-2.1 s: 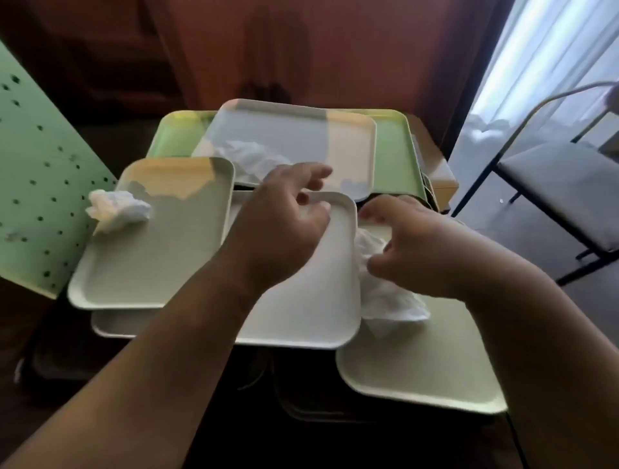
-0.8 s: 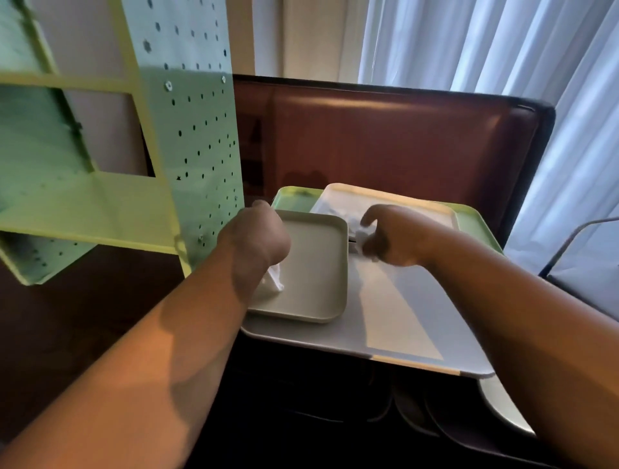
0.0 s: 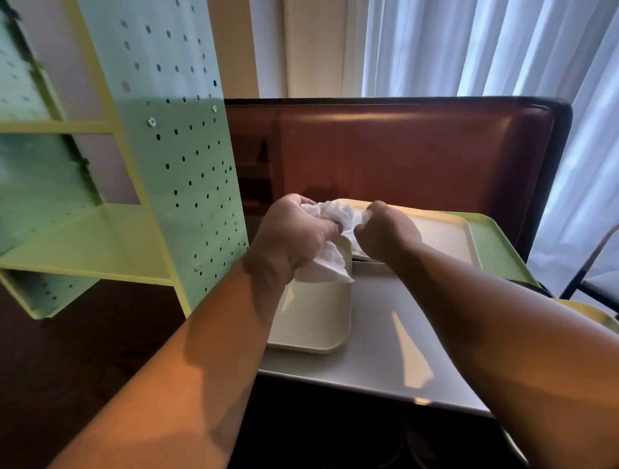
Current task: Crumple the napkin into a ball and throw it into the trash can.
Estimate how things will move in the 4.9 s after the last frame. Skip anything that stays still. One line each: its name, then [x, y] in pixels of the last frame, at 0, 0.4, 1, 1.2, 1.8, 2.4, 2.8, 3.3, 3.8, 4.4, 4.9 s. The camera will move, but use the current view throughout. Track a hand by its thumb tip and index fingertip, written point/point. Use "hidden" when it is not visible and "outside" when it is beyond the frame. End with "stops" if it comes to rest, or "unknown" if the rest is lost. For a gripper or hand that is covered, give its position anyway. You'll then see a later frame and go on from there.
white paper napkin: [327, 257] [332, 262] [534, 254] outside [412, 364] [278, 340] [495, 436] hidden hidden outside outside
left hand: [345, 222]/[323, 210] [350, 220]/[323, 215] [479, 193]/[477, 213] [546, 230]/[521, 236] [435, 281]/[480, 315] [255, 289]/[275, 279] [468, 274]/[475, 299] unknown
right hand: [365, 224]/[369, 221] [373, 231]/[376, 237] [518, 209]/[536, 197] outside [393, 266]/[384, 285] [348, 340]/[363, 341] [509, 378]/[501, 385] unknown

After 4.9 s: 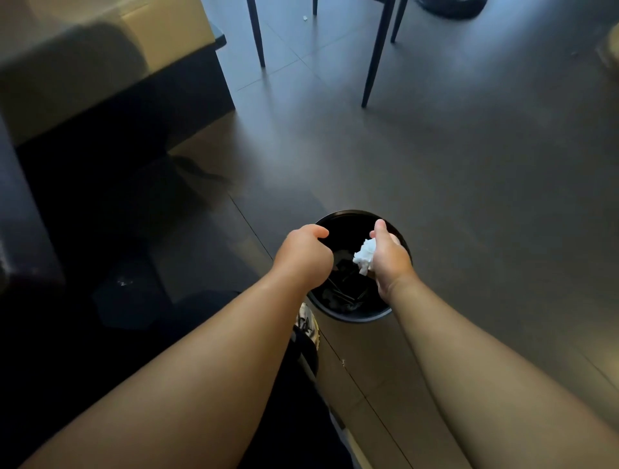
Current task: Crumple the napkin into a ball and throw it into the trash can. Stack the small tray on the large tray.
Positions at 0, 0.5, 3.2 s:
right hand: [378, 221]/[365, 237] [360, 226]/[357, 241] unknown

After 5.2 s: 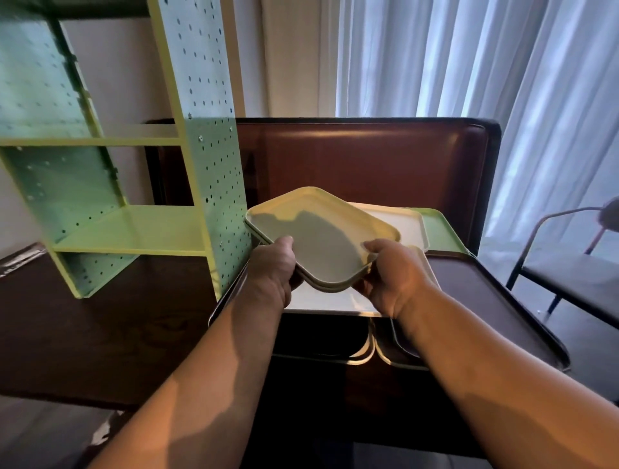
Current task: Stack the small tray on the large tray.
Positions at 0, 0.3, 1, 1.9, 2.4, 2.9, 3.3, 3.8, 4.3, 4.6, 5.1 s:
small beige tray: [322, 235] [340, 246] [352, 262] [365, 245] [374, 204] [365, 222] [366, 213] [388, 195] [434, 243] [443, 249] [455, 269]
small beige tray: [327, 287] [338, 288] [352, 300] hidden hidden hidden hidden hidden hidden hidden hidden
large white tray: [334, 300] [334, 300] [334, 300] [363, 272] [370, 216] [365, 235] [368, 223] [413, 228] [496, 298] [511, 309] [511, 321]
large white tray: [397, 220] [397, 220] [397, 220] [397, 220] [397, 220] [371, 202] [380, 186] [470, 183] outside outside outside
left hand: [295, 241]/[303, 247] [270, 230]/[278, 241] [291, 263]/[289, 273] [297, 243]/[283, 247] [326, 202]/[314, 202] [320, 219]/[314, 221] [318, 203]/[309, 201] [379, 206]/[378, 205] [392, 247]/[407, 253] [405, 252]/[414, 256] [419, 273]/[418, 280]
right hand: [360, 250]/[358, 247] [396, 243]/[383, 244] [417, 253]/[414, 262] [426, 259]/[430, 262] [420, 218]/[420, 219] [412, 228]/[415, 231] [406, 218]/[409, 219] [420, 204]/[423, 209] [516, 260]/[497, 267] [524, 273]/[510, 276] [536, 298]/[532, 304]

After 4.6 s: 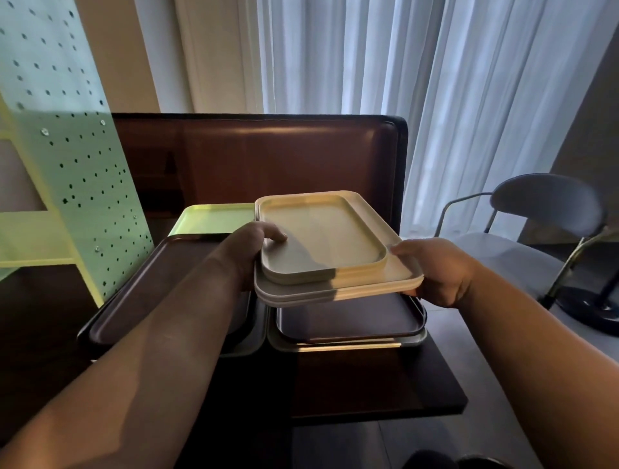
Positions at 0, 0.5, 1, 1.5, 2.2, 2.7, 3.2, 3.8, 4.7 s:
small beige tray: [321, 235] [338, 253] [336, 258] [329, 242] [296, 230] [274, 221] [289, 194] [292, 200] [214, 237]
large white tray: [353, 283] [362, 294] [357, 299] [353, 286] [320, 277] [312, 260] [324, 219] [331, 235] [232, 313]
large white tray: [343, 295] [362, 308] [356, 314] [347, 301] hidden hidden hidden hidden hidden
dark brown tray: [348, 317] [348, 317] [350, 322] [349, 308] [319, 298] [303, 290] [321, 259] [318, 282] [260, 332]
light green tray: [317, 210] [317, 210] [317, 210] hidden hidden hidden [329, 257] [358, 193] hidden
left hand: [285, 241]/[296, 244] [306, 260]/[308, 267] [300, 263]/[303, 272] [292, 246]/[295, 255] [256, 233]/[259, 242] [243, 231]/[251, 231] [266, 203]/[274, 206] [262, 207]/[272, 210] [172, 224]/[186, 239]
right hand: [387, 252]/[381, 255] [403, 273]/[400, 278] [396, 285]/[393, 283] [398, 268]/[387, 265] [366, 256]/[356, 235] [353, 218]/[343, 225] [357, 242]/[357, 240] [372, 223]/[369, 222] [282, 242]/[270, 255]

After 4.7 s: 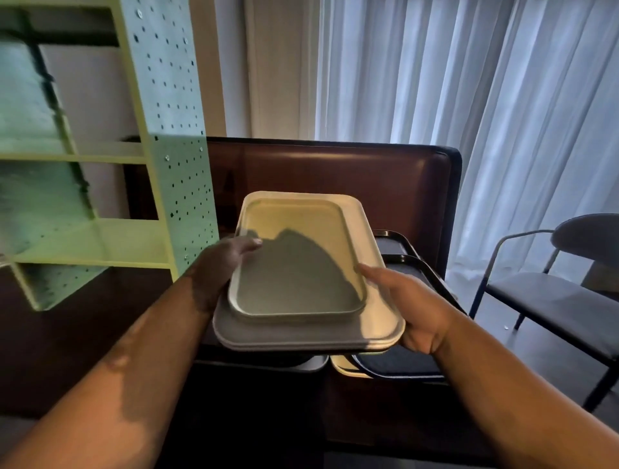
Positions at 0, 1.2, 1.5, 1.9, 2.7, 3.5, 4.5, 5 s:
small beige tray: [296, 257] [312, 256] [307, 259] [296, 251] [312, 254] [301, 240] [350, 229] [357, 228]
large white tray: [314, 331] [321, 305] [314, 311] [308, 301] [327, 306] [319, 303] [304, 254] [305, 249]
dark brown tray: [309, 352] [312, 322] [309, 328] [303, 317] [326, 328] [317, 323] [333, 279] [335, 281]
light green tray: hidden [332, 332] [323, 336] [312, 324] [330, 334] [326, 326] [341, 286] [352, 289]
dark brown tray: hidden [239, 303] [227, 283] [222, 281] [333, 339] [326, 330] [344, 301] [357, 304]
light green tray: [254, 238] [254, 238] [254, 238] [254, 238] [254, 238] [254, 238] [254, 238] [264, 259]
left hand: [261, 243]/[271, 257] [186, 321]/[181, 309] [184, 296]/[182, 298] [200, 276]/[207, 271] [251, 244]/[285, 273] [266, 242]/[280, 257] [295, 216]/[306, 235] [245, 259]/[236, 262]
right hand: [359, 268]/[343, 279] [363, 290]/[349, 292] [357, 293]/[346, 296] [349, 279]/[341, 282] [371, 278]/[356, 277] [367, 278]/[348, 251] [382, 241]/[362, 239] [377, 244]/[364, 235]

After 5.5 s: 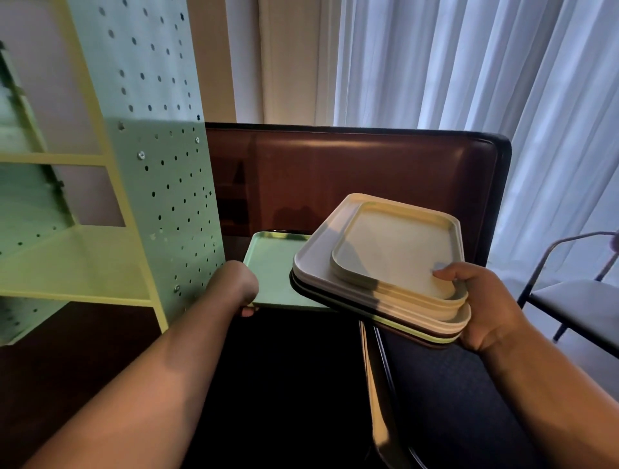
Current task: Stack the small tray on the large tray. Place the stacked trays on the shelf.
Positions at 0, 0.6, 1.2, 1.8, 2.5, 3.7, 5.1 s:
small beige tray: [399, 250] [424, 249] [462, 271] [466, 291] [295, 281] [280, 320] outside
large white tray: [324, 269] [327, 279] [352, 321] [349, 353] [280, 154] [273, 201] outside
dark brown tray: [368, 312] [389, 331] [422, 390] [439, 441] hidden hidden outside
light green tray: [397, 326] [415, 343] [450, 403] hidden hidden hidden outside
dark brown tray: [397, 334] [421, 354] [450, 414] hidden hidden hidden outside
light green tray: [279, 271] [280, 296] hidden hidden hidden hidden hidden
left hand: [241, 290]/[249, 298] [247, 272]/[258, 279] [300, 262]/[353, 305] [358, 311]/[371, 312] [259, 315]/[221, 270] [240, 329]/[190, 285] outside
right hand: [431, 276]/[414, 261] [470, 274]/[446, 258] [507, 305]/[478, 288] [531, 338]/[491, 280] [354, 253]/[338, 250] [340, 290]/[349, 266] outside

